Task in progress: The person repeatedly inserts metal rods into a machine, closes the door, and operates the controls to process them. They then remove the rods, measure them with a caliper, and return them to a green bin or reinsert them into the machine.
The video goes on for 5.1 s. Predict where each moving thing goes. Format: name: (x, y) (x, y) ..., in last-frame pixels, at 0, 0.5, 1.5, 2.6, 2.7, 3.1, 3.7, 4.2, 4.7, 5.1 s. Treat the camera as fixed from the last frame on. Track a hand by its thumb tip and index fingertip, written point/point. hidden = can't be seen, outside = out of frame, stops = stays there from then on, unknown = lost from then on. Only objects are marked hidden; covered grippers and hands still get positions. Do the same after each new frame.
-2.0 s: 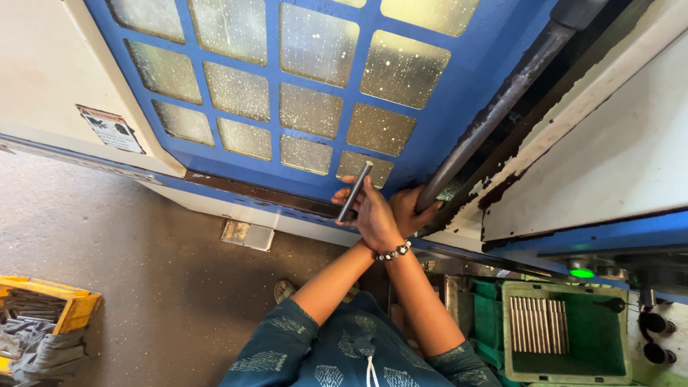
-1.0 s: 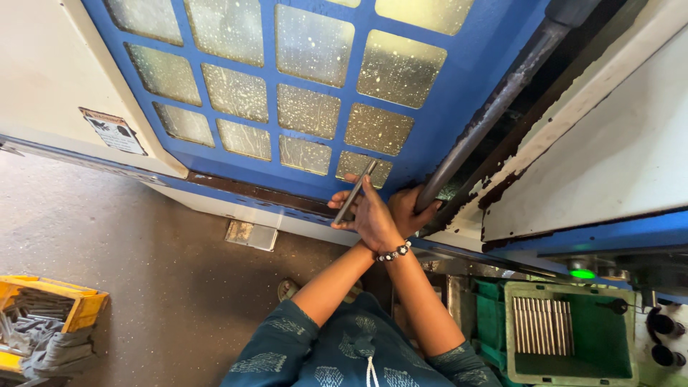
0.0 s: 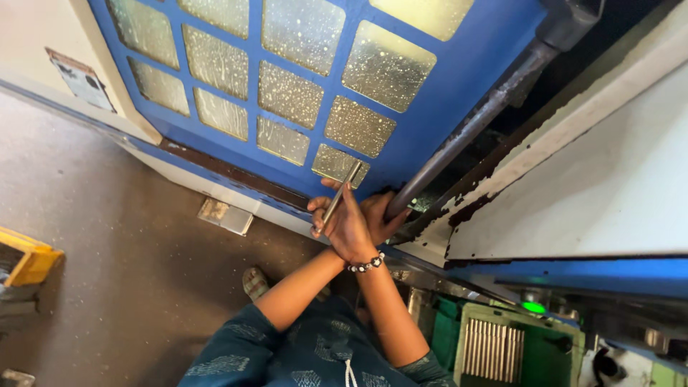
steel rod: (339, 197) (331, 201) (328, 184) (217, 155) (206, 147) (196, 154) (279, 172) (283, 124) (285, 101) (290, 103)
steel rod: hidden hidden hidden hidden hidden hidden hidden (278, 62) (294, 72) (290, 75)
blue sliding machine door with windows: (296, 86) (296, 86) (281, 73) (218, 27) (198, 14) outside outside outside outside outside
left hand: (407, 211)/(395, 200) (410, 214)/(396, 203) (363, 202)/(355, 188) (320, 192)/(320, 176) (307, 188)/(308, 174) (275, 165)/(272, 152) (255, 147)/(241, 136) (198, 119)/(181, 125) (168, 105)/(154, 114) (167, 109)/(155, 116)
right hand: (351, 185)/(324, 184) (340, 192)/(320, 191) (339, 174)/(327, 174) (233, 141)/(208, 140) (220, 137)/(193, 132) (201, 147)/(190, 174) (257, 167)/(255, 173) (286, 104)/(274, 106) (319, 80)/(308, 74) (328, 80)/(304, 83)

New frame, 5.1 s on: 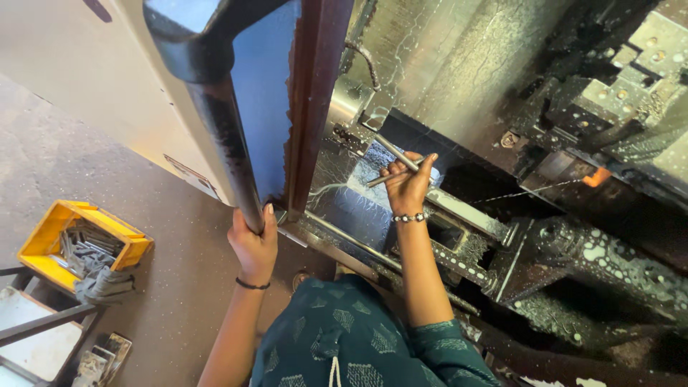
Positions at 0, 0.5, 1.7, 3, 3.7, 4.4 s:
steel rod: (389, 176) (385, 143) (379, 137) (378, 129) hidden hidden
steel rod: (396, 153) (377, 176) (376, 157) outside outside outside
blue sliding machine door with windows: (253, 113) (240, 116) (233, 122) (298, 146) (406, 226) (494, 381)
left hand: (271, 207)/(258, 214) (267, 210)/(257, 214) (267, 213)/(265, 222) (269, 161)/(271, 169) (430, 278)/(413, 260) outside
right hand: (437, 155)/(409, 157) (414, 136)/(388, 137) (355, 153)/(398, 148) outside outside outside

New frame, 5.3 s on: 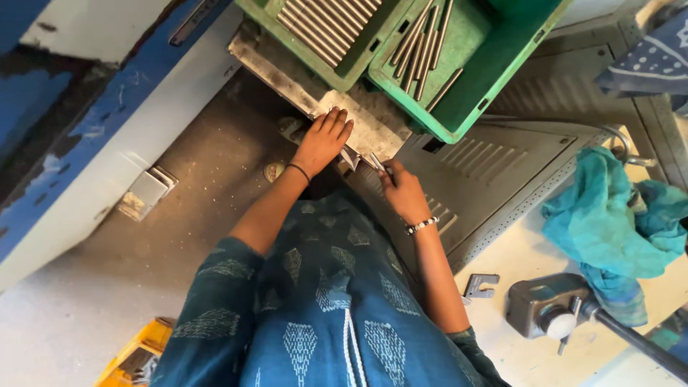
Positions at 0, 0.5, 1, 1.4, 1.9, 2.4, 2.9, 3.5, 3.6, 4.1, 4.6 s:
steel rod: (382, 169) (379, 173) (377, 173) (375, 171) (393, 166) (351, 151) (221, 197) (131, 362) outside outside outside
small flat metal gauge: (331, 114) (354, 131) (365, 141) (365, 140) (341, 126) hidden hidden hidden hidden hidden hidden
left hand: (341, 139)/(350, 122) (351, 136)/(347, 128) (358, 148)/(356, 139) (355, 147)/(354, 139) (335, 135)/(336, 125) (314, 132)/(318, 121) (209, 198)/(217, 184) (159, 338)/(156, 324) (161, 353)/(156, 342) outside outside
right hand: (381, 173)/(384, 166) (378, 161)/(373, 146) (377, 159)/(369, 159) (377, 158)/(363, 157) (397, 148)/(389, 150) (346, 145)/(344, 141) (235, 204)/(235, 197) (133, 364)/(129, 352) outside outside outside

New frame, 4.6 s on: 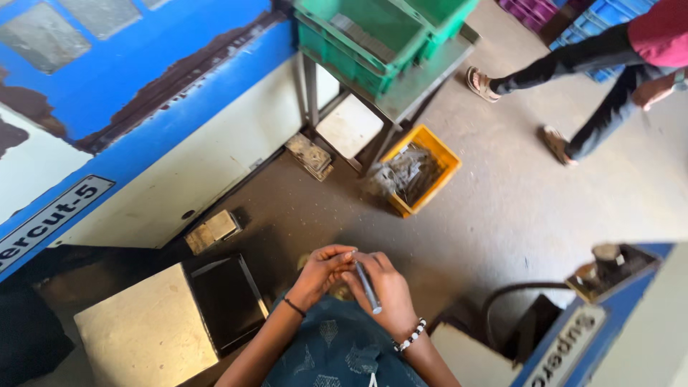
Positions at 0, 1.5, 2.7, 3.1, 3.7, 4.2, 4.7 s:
steel rod: (367, 286) outside (279, 31) outside outside outside outside
blue sliding machine door with windows: (118, 48) outside (56, 48) (70, 46) (94, 22) (90, 6) (97, 12)
left hand: (346, 255)/(354, 250) outside outside outside outside outside outside
right hand: (348, 275)/(355, 256) outside (267, 49)/(247, 25) outside outside outside outside

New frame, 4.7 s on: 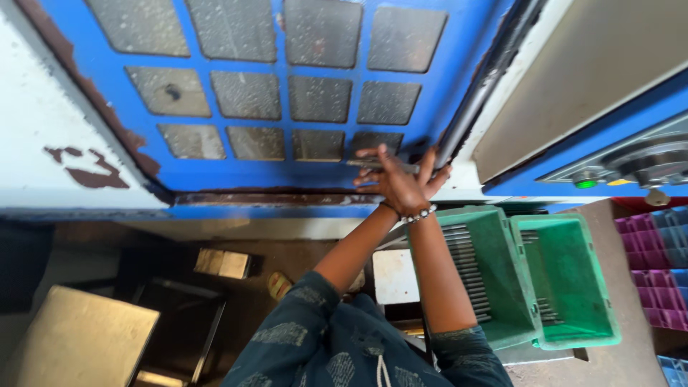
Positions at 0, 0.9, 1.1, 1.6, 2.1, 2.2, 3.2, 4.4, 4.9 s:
steel rod: (378, 166) (413, 206) (423, 217) (424, 221) (386, 206) (375, 197) (252, 212) (273, 141) (251, 107)
blue sliding machine door with windows: (274, 91) (289, 119) (295, 116) (290, 94) (278, 81) (278, 74) (218, 82) (143, 66) (125, 73)
left hand: (444, 179)/(437, 149) (456, 163)/(440, 155) (455, 163)/(437, 154) (455, 163)/(441, 153) (450, 167)/(436, 150) (450, 169)/(439, 152) (369, 166)/(359, 150) (245, 164)/(230, 165) (187, 147)/(183, 147)
right hand: (386, 146)/(360, 154) (374, 185)/(364, 188) (373, 203)/(370, 195) (373, 204)/(371, 196) (352, 194)/(352, 186) (347, 187)/(348, 177) (253, 208)/(264, 194) (268, 174)/(265, 185) (268, 79)/(261, 91)

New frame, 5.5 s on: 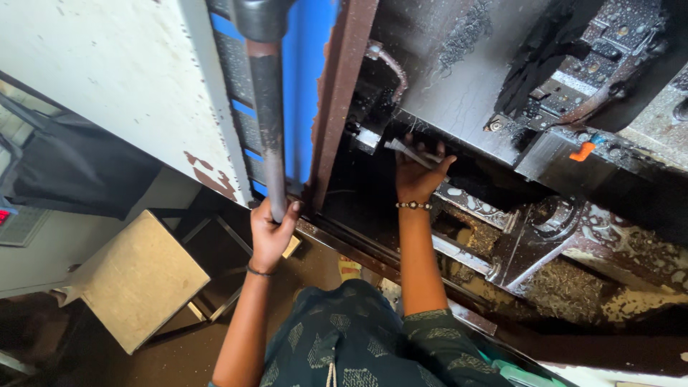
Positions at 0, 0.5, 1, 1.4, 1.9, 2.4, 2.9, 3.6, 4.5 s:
steel rod: (421, 159) (391, 157) (395, 135) (400, 133) (396, 133) (394, 133) (390, 142) (390, 142) hidden
steel rod: (411, 153) (404, 145) (381, 164) (394, 158) (385, 154) (381, 168) (424, 267) outside outside
blue sliding machine door with windows: (274, 102) (261, 94) (239, 101) (240, 103) (242, 107) (252, 106) (276, 173) (293, 151) (417, 303)
left hand: (296, 203)/(292, 209) (289, 207)/(283, 220) (286, 203)/(282, 216) (285, 203)/(282, 216) (285, 209)/(282, 220) (287, 202)/(283, 213) (297, 198)/(293, 191) (311, 169)/(309, 163) (518, 351)/(506, 312)
right hand: (453, 159)/(434, 143) (413, 131)/(399, 134) (388, 120)/(380, 131) (377, 150)/(410, 140) (365, 147)/(406, 140) (369, 148)/(406, 140) (437, 248)/(438, 232) outside outside/(477, 383)

